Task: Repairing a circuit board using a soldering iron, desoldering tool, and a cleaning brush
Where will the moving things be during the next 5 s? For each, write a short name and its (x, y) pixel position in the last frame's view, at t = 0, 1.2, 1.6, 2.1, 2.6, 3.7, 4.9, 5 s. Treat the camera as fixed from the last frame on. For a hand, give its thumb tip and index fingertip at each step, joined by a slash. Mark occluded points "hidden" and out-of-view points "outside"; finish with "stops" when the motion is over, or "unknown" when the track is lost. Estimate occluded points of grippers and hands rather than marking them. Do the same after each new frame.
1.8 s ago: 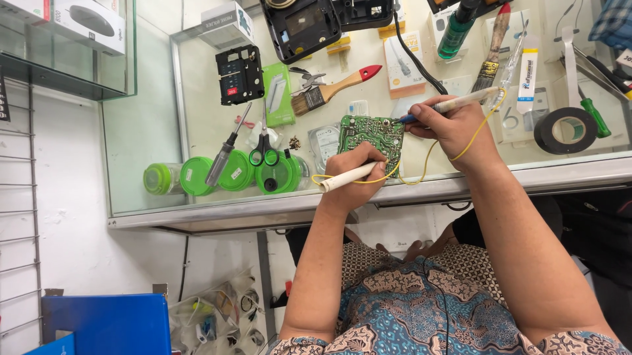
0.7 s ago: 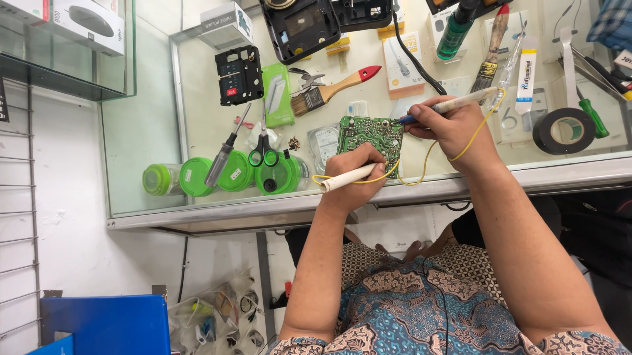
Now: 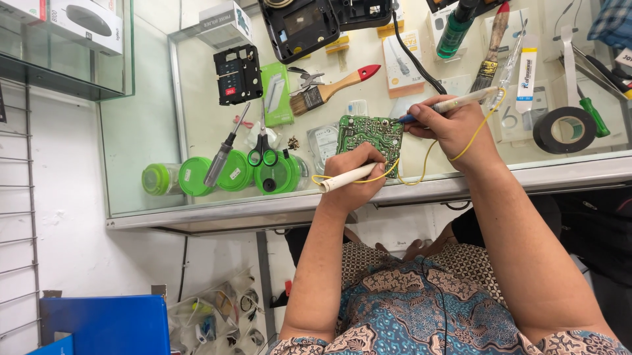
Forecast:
white tube probe with yellow wire: (351, 176) (358, 155) (365, 156) (362, 157) stops
left hand: (383, 162)/(382, 165) (389, 137)/(389, 137) (393, 135)/(392, 134) (392, 136)/(392, 138) stops

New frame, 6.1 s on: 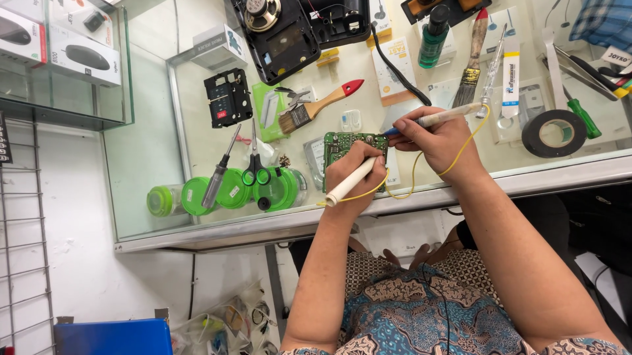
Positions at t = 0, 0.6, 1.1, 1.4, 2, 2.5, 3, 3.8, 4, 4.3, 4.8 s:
white tube probe with yellow wire: (353, 178) (340, 165) (340, 163) (344, 165) (343, 167) (339, 168) (338, 160) stops
left hand: (379, 155)/(378, 156) (361, 142)/(359, 138) stops
right hand: (397, 121)/(397, 125) (410, 117)/(408, 119) (400, 125)/(395, 125) (398, 123)/(392, 124) (398, 123)/(392, 126) (398, 122)/(392, 126) (397, 123)/(392, 127) (397, 124)/(394, 128) (396, 127)/(393, 129) stops

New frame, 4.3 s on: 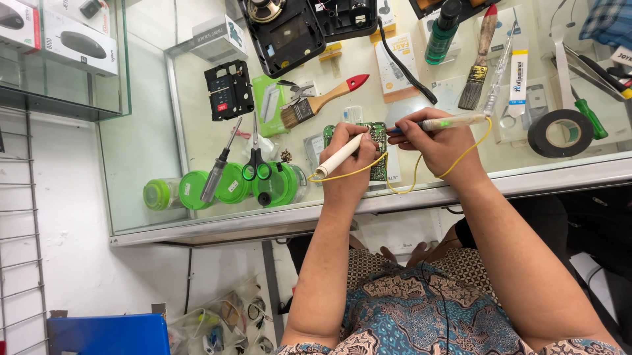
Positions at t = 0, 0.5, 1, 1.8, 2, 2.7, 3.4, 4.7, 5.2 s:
left hand: (364, 135)/(365, 135) (365, 135)/(365, 135) (370, 149)/(372, 152) (373, 147)/(374, 148) stops

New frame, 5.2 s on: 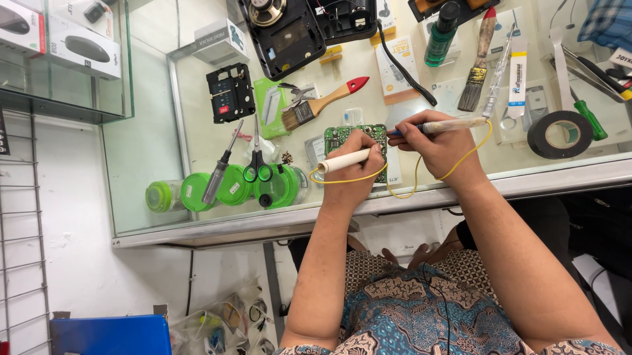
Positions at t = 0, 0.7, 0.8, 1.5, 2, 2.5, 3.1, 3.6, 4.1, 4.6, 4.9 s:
white tube probe with yellow wire: (346, 160) (344, 159) (344, 159) (346, 164) (346, 161) (346, 161) (345, 172) (346, 170) (347, 169) (340, 183) (325, 220)
left hand: (375, 146)/(375, 149) (375, 147)/(375, 151) (375, 147)/(375, 151) (374, 148)/(375, 151) (376, 147)/(375, 150) (375, 145)/(375, 150) (374, 159)/(375, 164) (376, 158)/(374, 164) (376, 158)/(374, 162) (365, 151)/(364, 143) (336, 172)/(334, 163)

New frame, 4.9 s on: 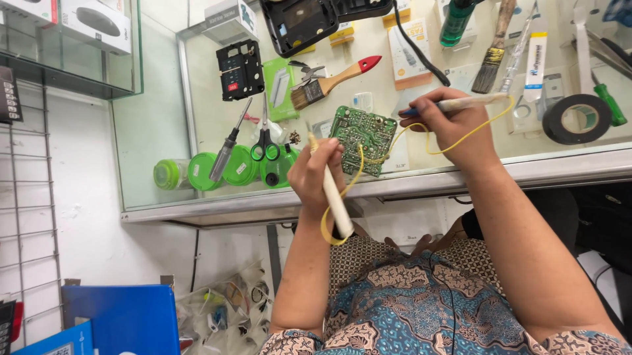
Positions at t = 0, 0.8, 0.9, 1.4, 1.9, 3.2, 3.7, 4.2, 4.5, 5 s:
green circuit board: (361, 140) (362, 149) (365, 153) (369, 156) (369, 156) (363, 158) (399, 235) (389, 167) (387, 178) (386, 162)
white tube probe with yellow wire: (332, 192) (337, 209) (340, 211) (315, 224) (401, 237) (376, 138) stops
blue-tipped tester probe with yellow wire: (451, 105) (442, 132) (448, 138) (484, 143) hidden (439, 105) stops
left hand: (344, 149)/(342, 140) (382, 183)/(350, 170) (381, 185)/(351, 171) (353, 198)/(329, 185) (403, 225)/(421, 193) (396, 188)/(335, 139) (382, 293)/(351, 225) (364, 166)/(351, 138) (361, 175)/(347, 150) (356, 165)/(345, 145)
right hand: (418, 101)/(412, 107) (423, 138)/(418, 147) (428, 144)/(423, 151) (475, 148)/(467, 155) (407, 263)/(407, 238) (439, 151)/(441, 123) (459, 235)/(454, 190) (422, 143)/(412, 127) (400, 144)/(400, 139) (420, 144)/(419, 129)

